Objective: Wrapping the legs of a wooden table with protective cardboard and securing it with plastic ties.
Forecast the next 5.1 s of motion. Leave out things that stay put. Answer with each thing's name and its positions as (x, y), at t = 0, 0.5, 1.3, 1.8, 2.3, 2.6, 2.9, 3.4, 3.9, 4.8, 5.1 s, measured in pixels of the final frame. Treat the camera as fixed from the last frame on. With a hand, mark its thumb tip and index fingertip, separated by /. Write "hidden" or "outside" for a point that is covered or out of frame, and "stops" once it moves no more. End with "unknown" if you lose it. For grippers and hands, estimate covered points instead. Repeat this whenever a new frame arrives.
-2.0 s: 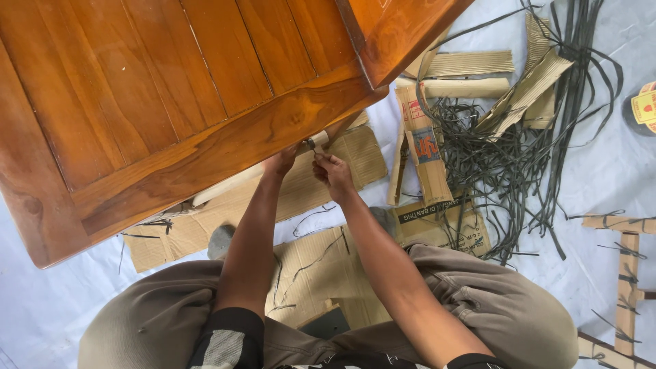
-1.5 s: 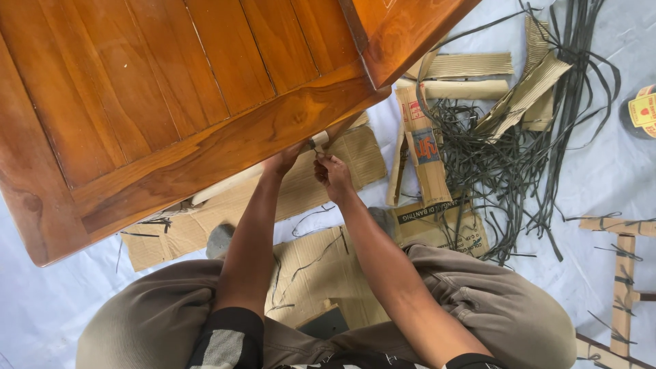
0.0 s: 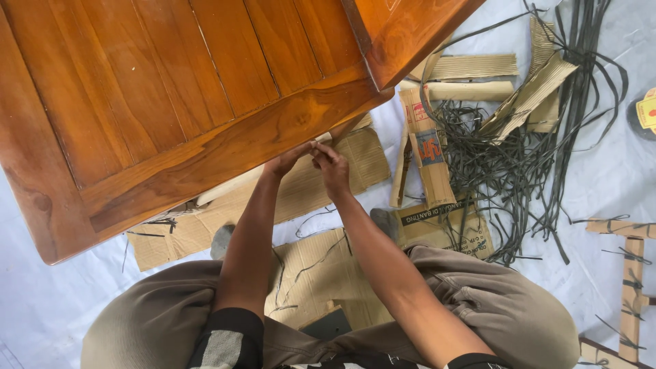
left hand: (320, 144)/(313, 140) (313, 147)/(308, 141) (302, 153)/(299, 141) (295, 152)/(303, 142) (297, 149)/(304, 137) (311, 155)/(299, 147) (303, 154)/(300, 145) (301, 150)/(303, 148) (298, 142)/(295, 144) (332, 220)/(337, 219) (330, 221)/(334, 221)
right hand: (312, 150)/(312, 144) (312, 147)/(310, 147) (317, 148)/(318, 147) (313, 151)/(312, 145) (314, 152)/(313, 147) (313, 154)/(312, 148) (311, 155)/(311, 151) (316, 159)/(318, 160) (316, 180)/(316, 179) (397, 189)/(401, 182) (407, 185)/(411, 181)

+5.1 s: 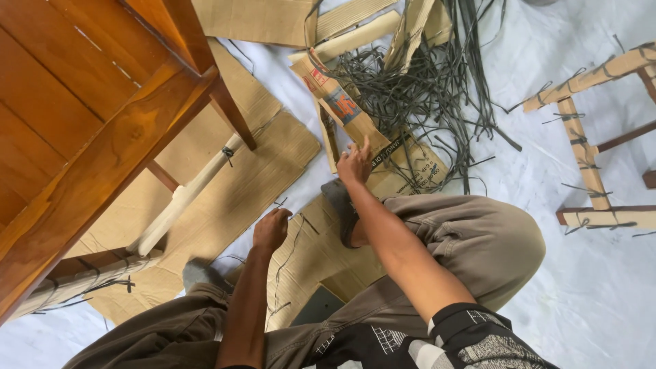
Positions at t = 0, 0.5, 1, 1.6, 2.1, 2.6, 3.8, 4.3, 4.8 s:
black plastic tie: hidden hidden hidden (337, 147) (260, 176) (198, 189) (212, 192) (209, 194) (199, 191)
left hand: (285, 218)/(289, 216) (287, 219)/(292, 217) (288, 219)/(292, 217) (287, 216)/(291, 213) (259, 181)/(259, 178) (202, 186)/(207, 192) (207, 188)/(194, 184) (195, 178)/(182, 186) (191, 176)/(184, 191)
right hand: (345, 154)/(347, 147) (319, 161)/(314, 151) (349, 168)/(349, 155) (337, 150)/(339, 149) (237, 176)/(240, 171) (215, 190)/(216, 187) (207, 188)/(203, 185) (206, 194)/(203, 188) (199, 197)/(206, 202)

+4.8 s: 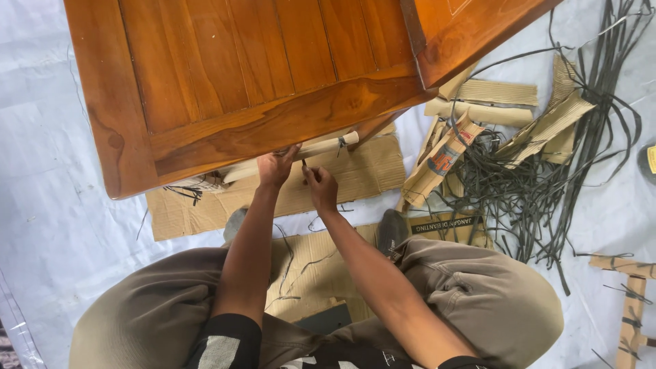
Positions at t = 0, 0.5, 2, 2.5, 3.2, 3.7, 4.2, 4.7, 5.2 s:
black plastic tie: (303, 163) (304, 149) (304, 152) (304, 153) (304, 158) stops
left hand: (304, 147)/(289, 156) (302, 153)/(300, 150) (305, 151)/(296, 152) (305, 148)/(291, 160) (290, 146)/(297, 147) (300, 145)/(299, 147) (312, 152)/(311, 148) stops
right hand: (304, 168)/(304, 175) (311, 139)/(308, 151) (332, 136)/(341, 124) (309, 167)/(314, 147) (300, 169)/(304, 169) (310, 164)/(312, 162) (302, 152)/(303, 151) (314, 152)/(309, 155) (309, 166)/(307, 167)

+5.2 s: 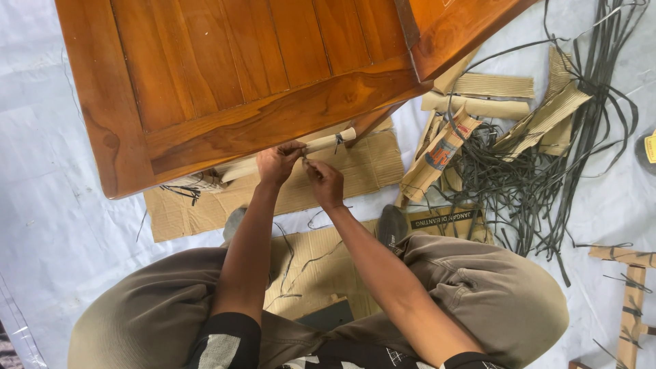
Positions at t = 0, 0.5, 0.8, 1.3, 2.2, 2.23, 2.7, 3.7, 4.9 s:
left hand: (303, 153)/(305, 148) (304, 154)/(305, 149) (301, 156)/(305, 151) (301, 152)/(301, 146) (294, 141)/(287, 146) (294, 141)/(286, 146) (289, 138)/(283, 147) (297, 147)/(299, 147) (298, 154)/(298, 149)
right hand: (305, 165)/(304, 166) (310, 156)/(302, 154) (307, 152)/(312, 150) (304, 153)/(303, 156) (309, 157)/(308, 159) (310, 158)/(309, 160) (309, 160)/(306, 160) (301, 151)/(299, 149) (303, 149)/(307, 148)

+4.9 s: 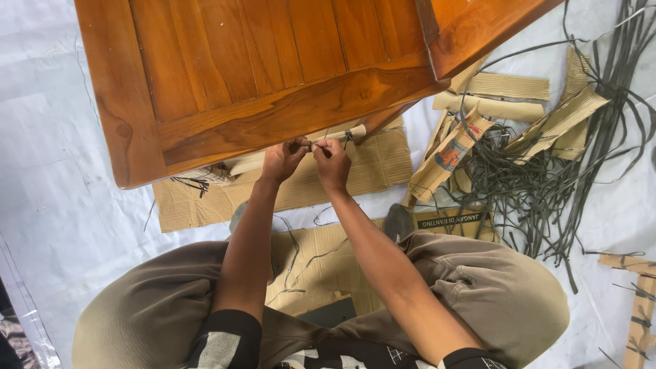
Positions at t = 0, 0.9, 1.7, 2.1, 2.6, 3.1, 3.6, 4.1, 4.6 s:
black plastic tie: (311, 146) (309, 145) (308, 145) (311, 144) (311, 147) (312, 148) (314, 148) (324, 139) (324, 139)
left hand: (307, 151)/(308, 146) (308, 150)/(307, 144) (307, 148)/(304, 143) (306, 151)/(307, 146) (304, 144)/(304, 144) (306, 140)/(306, 139) (310, 139)/(307, 135) (327, 150)/(317, 130) (365, 210)/(374, 203)
right hand: (313, 146)/(316, 145) (308, 151)/(310, 144) (309, 152)/(309, 147) (310, 151)/(310, 146) (310, 157)/(312, 155) (312, 169)/(314, 170) (319, 182)/(320, 184) (372, 181)/(372, 181) (444, 198)/(449, 190)

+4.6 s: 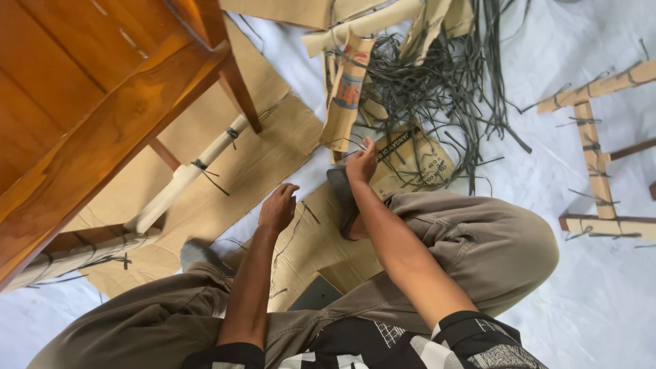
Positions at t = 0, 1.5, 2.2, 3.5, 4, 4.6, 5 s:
black plastic tie: (354, 144) (279, 163) (270, 160) (244, 175) (248, 174) (220, 208) (177, 206)
left hand: (293, 199)/(298, 188) (276, 157)/(275, 158) (266, 156)/(268, 162) (237, 154)/(239, 156) (251, 165)/(255, 167) (253, 213)/(253, 211) (167, 196)/(164, 185)
right hand: (360, 149)/(362, 139) (281, 153)/(279, 151) (274, 163)/(276, 159) (302, 158)/(302, 153) (244, 164)/(247, 163) (239, 124)/(245, 130) (190, 185)/(193, 182)

